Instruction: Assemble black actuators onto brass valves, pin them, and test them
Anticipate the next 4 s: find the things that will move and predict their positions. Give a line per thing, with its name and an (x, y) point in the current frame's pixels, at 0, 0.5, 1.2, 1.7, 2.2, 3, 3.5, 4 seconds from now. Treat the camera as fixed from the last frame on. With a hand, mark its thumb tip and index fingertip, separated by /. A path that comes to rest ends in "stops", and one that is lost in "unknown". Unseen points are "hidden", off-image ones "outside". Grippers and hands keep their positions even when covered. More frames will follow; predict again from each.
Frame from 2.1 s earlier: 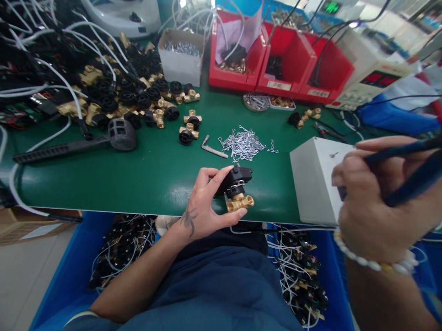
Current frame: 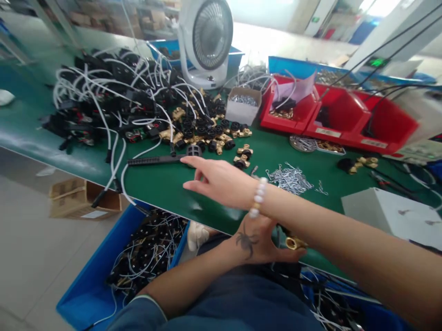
black rubber mallet: (171, 159) (193, 182) (375, 245) outside outside (331, 241) (432, 241) outside
brass valve with black actuator: (291, 238) (291, 232) (290, 223) (292, 223) (290, 223) (286, 223) (291, 225) (292, 223)
left hand: (306, 255)/(296, 218) (297, 249)/(299, 210) (295, 242)/(287, 202) (294, 242)/(291, 203) stops
right hand: (185, 183)/(179, 159) (176, 182)/(181, 187) (417, 285)/(398, 297) outside (438, 271)/(416, 312) (397, 274)/(406, 305) (424, 272)/(413, 300) (385, 267)/(397, 304)

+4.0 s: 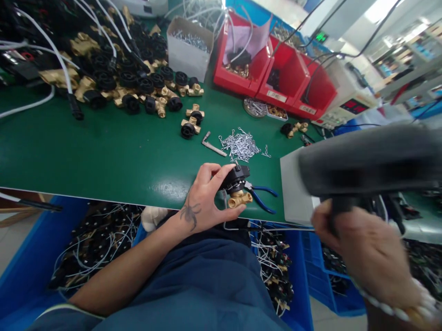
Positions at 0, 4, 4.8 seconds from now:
black rubber mallet: (356, 182) hidden (254, 179)
left hand: (240, 204)/(236, 167) (243, 204)/(235, 170) (242, 204)/(229, 189)

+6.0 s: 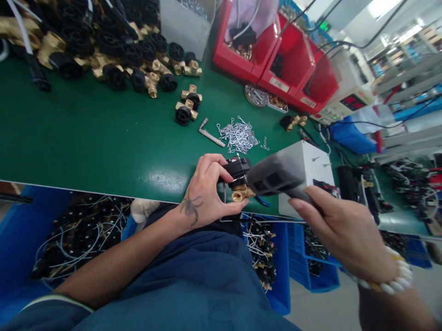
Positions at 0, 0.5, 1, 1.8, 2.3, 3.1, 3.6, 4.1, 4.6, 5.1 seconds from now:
blue-handled cutting pliers: (260, 198) (260, 198) (260, 198) (260, 198) (260, 198) (257, 190) (256, 187) (304, 190) (276, 186) (374, 171)
black rubber mallet: (287, 184) (378, 174) (326, 179) (330, 181) (364, 177) (60, 143) stops
right hand: (297, 199)/(310, 215) (317, 191)/(315, 210) (327, 201)/(307, 202) (315, 200)/(310, 205) (298, 201)/(303, 213) (217, 117)/(213, 88) (257, 189)/(254, 185) (276, 191)/(270, 183) (286, 186)/(280, 179) (304, 175)/(302, 170)

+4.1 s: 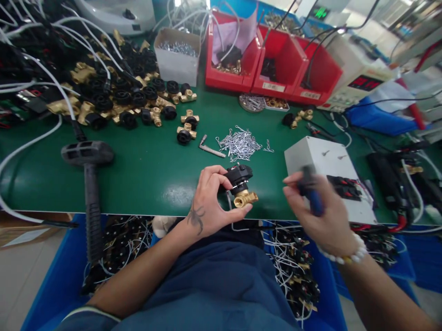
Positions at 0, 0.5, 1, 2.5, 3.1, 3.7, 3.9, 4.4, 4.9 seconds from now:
blue-handled cutting pliers: (311, 190) (281, 190) (377, 162) (264, 197) (316, 184) (262, 192) (395, 170) (260, 191) (325, 173)
right hand: (280, 195)/(273, 188) (288, 189)/(281, 183) (303, 176)/(300, 171) (245, 210)/(234, 188) (291, 182)/(287, 177) (283, 186)/(273, 183) (310, 171)/(307, 166) (286, 185)/(277, 182) (297, 173)/(291, 167)

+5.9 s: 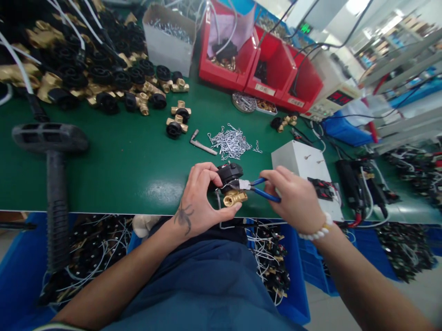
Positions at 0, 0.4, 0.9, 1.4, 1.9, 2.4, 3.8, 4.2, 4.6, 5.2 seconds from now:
blue-handled cutting pliers: (256, 188) (268, 182) (271, 175) (246, 168) (256, 197) (342, 175) (281, 185) (246, 201) (251, 203) (272, 190)
right hand: (273, 182)/(264, 179) (275, 180)/(268, 175) (246, 187)/(245, 171) (228, 181)/(234, 167) (274, 192)/(265, 188) (290, 181)/(284, 175) (274, 186)/(266, 182) (242, 204)/(232, 181) (237, 204)/(226, 187) (279, 186)/(269, 181)

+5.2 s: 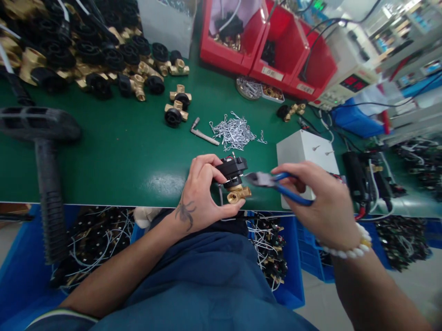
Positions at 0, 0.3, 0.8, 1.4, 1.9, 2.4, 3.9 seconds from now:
blue-handled cutting pliers: (278, 183) (260, 185) (361, 166) (272, 180) (310, 180) (254, 181) (275, 180)
left hand: (236, 196)/(223, 183) (235, 197)/(223, 184) (235, 195)/(222, 184) (234, 195)/(221, 182) (236, 195)/(222, 182) (237, 193)/(221, 182) (246, 198)/(223, 177)
right hand: (285, 178)/(274, 173) (281, 184)/(268, 179) (296, 172)/(291, 163) (283, 179)/(274, 173) (283, 178)/(276, 171) (273, 183)/(262, 179) (259, 186)/(263, 178)

